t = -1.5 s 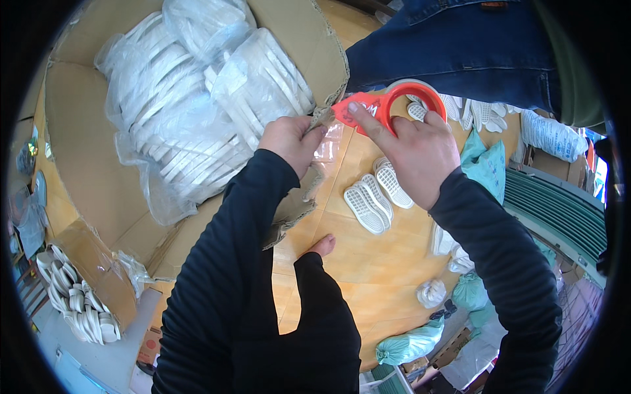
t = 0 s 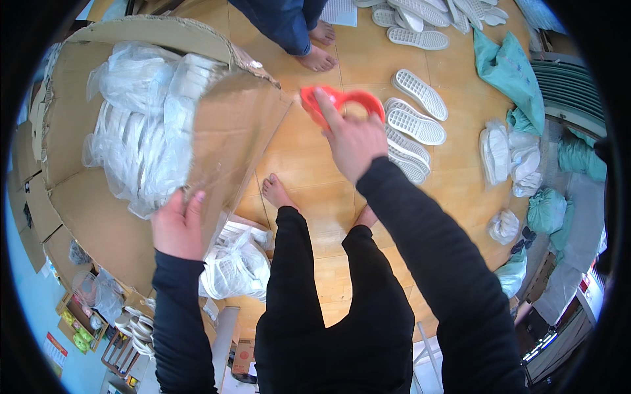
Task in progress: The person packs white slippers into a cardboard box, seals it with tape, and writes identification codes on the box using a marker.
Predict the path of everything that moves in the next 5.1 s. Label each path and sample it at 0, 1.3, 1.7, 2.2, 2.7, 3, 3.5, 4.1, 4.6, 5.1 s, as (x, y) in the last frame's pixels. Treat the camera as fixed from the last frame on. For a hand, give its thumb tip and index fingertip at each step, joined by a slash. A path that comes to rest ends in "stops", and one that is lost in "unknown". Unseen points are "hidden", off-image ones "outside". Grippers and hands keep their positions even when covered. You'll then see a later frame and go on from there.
red tape dispenser: (341, 106) (218, 217) (189, 233) (184, 214) (213, 238) (224, 249) (202, 233) (203, 192) (219, 189) (138, 114)
large cardboard box of bagged white slippers: (158, 148) (141, 210) (129, 225) (154, 229) (181, 252) (180, 251) (193, 200) (133, 180) (130, 139) (121, 134)
left hand: (198, 199)/(188, 205) (181, 275)/(132, 272) (188, 285)/(143, 284) (174, 271)/(153, 268) (177, 279)/(153, 272) (203, 277)/(187, 280) (251, 255)/(241, 259) (174, 276)/(167, 272) (188, 273)/(170, 263) (110, 226)/(89, 220)
right hand: (332, 132)/(321, 92) (234, 228)/(200, 196) (207, 243)/(175, 224) (193, 220)/(165, 200) (225, 244)/(199, 230) (234, 253)/(206, 242) (208, 242)/(194, 220) (211, 203)/(195, 176) (214, 196)/(210, 173) (147, 117)/(131, 88)

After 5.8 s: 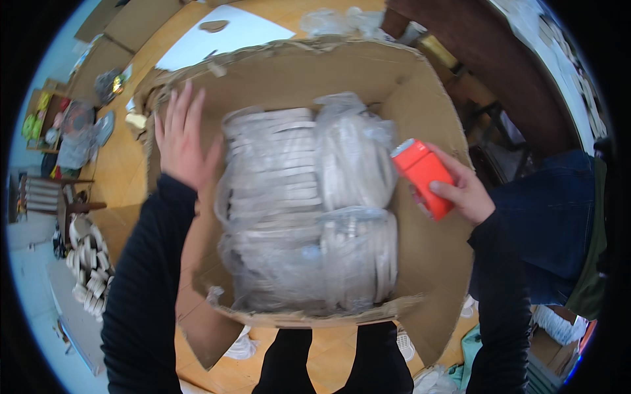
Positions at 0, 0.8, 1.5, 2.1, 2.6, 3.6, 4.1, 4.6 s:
red tape dispenser: (424, 177) (480, 119) (391, 79) (345, 92) (240, 106) (366, 148) (454, 159) (474, 160)
large cardboard box of bagged white slippers: (308, 202) (320, 198) (311, 220) (289, 219) (278, 222) (297, 219) (302, 220) (319, 227)
left hand: (212, 138)/(200, 91) (343, 137)/(336, 116) (365, 152)/(355, 129) (305, 151)/(285, 124) (316, 174)/(304, 147) (289, 197)/(283, 175) (219, 240)/(178, 211) (320, 177)/(337, 154)
right hand: (432, 187)/(425, 149) (494, 123)/(485, 102) (364, 62)/(364, 53) (344, 92)/(347, 78) (222, 103)/(229, 98) (371, 155)/(381, 116) (429, 185)/(435, 175) (457, 178)/(456, 170)

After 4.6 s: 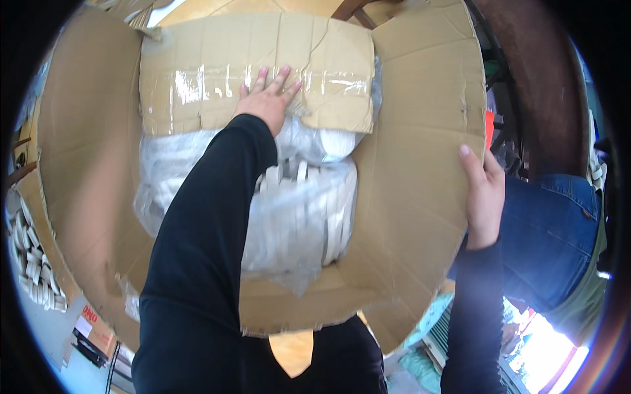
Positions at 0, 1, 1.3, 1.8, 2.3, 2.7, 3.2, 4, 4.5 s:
red tape dispenser: (489, 128) (446, 127) (445, 122) (443, 128) (339, 111) (310, 110) (278, 1) (118, 154) (157, 291)
large cardboard box of bagged white slippers: (261, 172) (249, 205) (248, 173) (246, 167) (190, 182) (238, 153) (251, 145) (258, 132) (258, 132)
left hand: (269, 106)/(294, 80) (320, 334)/(322, 299) (296, 221)/(291, 195) (351, 163)/(340, 107) (70, 251)/(32, 239) (256, 260)/(205, 200) (284, 216)/(236, 183) (297, 191)/(260, 161) (299, 196)/(273, 169)
right hand: (466, 142)/(460, 131) (411, 140)/(419, 119) (401, 138)/(412, 126) (393, 135)/(410, 127) (301, 137)/(313, 114) (295, 164)/(290, 136) (282, 16)/(272, 1) (104, 155)/(112, 138) (163, 301)/(147, 284)

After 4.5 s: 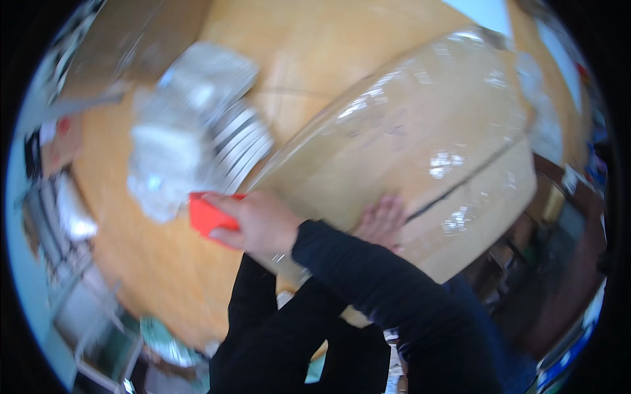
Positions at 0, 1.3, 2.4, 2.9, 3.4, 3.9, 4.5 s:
red tape dispenser: (215, 217) (528, 183) (386, 312) (302, 289) (298, 288) (292, 301) (286, 310)
large cardboard box of bagged white slippers: (414, 167) (414, 167) (414, 167) (385, 157) (384, 158) (364, 154) (388, 190)
left hand: (404, 246)/(408, 211) (371, 224)/(375, 184) (342, 256)/(359, 211) (335, 247)/(355, 201) (471, 96)/(496, 95) (516, 102)/(508, 73) (511, 145)/(504, 122)
right hand: (215, 237)/(202, 193) (542, 187)/(538, 182) (382, 317)/(394, 316) (315, 279)/(309, 272) (323, 265)/(310, 264) (315, 284)/(298, 285) (307, 298)/(288, 295)

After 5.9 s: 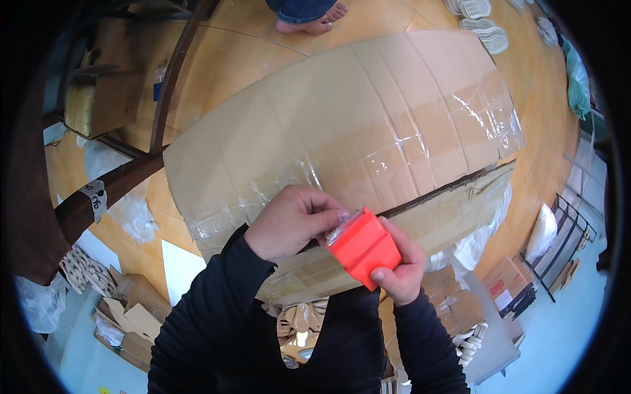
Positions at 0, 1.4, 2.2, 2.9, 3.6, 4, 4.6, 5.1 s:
red tape dispenser: (362, 246) (337, 181) (348, 206) (375, 282) (365, 260) (367, 260) (410, 296) (335, 247)
left hand: (342, 205)/(345, 221) (297, 45)/(289, 43) (300, 210)/(267, 171) (363, 164)/(368, 131) (381, 317)/(384, 292) (370, 273)/(353, 257) (308, 331)/(296, 320) (314, 348)/(292, 330)
right hand: (371, 272)/(379, 220) (334, 221)/(369, 164) (352, 228)/(367, 186) (374, 293)/(381, 267) (362, 272)/(370, 250) (369, 251)/(379, 238) (405, 300)/(418, 284) (338, 268)/(336, 249)

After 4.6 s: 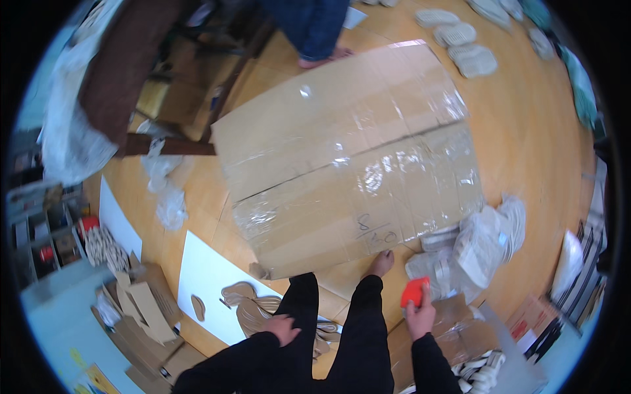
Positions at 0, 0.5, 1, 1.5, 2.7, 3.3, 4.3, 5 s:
red tape dispenser: (414, 293) (326, 185) (315, 185) stops
blue marker pen: hidden hidden hidden hidden hidden (116, 291) (257, 341) (188, 298)
left hand: (304, 329)/(295, 319) (306, 346)/(287, 327) (296, 333)/(287, 321) (263, 328)/(266, 327) (143, 271)/(149, 267) (119, 289)/(127, 278) (134, 250)/(142, 239) (134, 263)/(143, 249)
right hand: (410, 301)/(424, 284) (331, 216)/(329, 193) (338, 320)/(347, 302) (399, 314)/(401, 311) (280, 342)/(296, 347) (96, 291)/(108, 274) (242, 335)/(255, 341) (181, 294)/(187, 297)

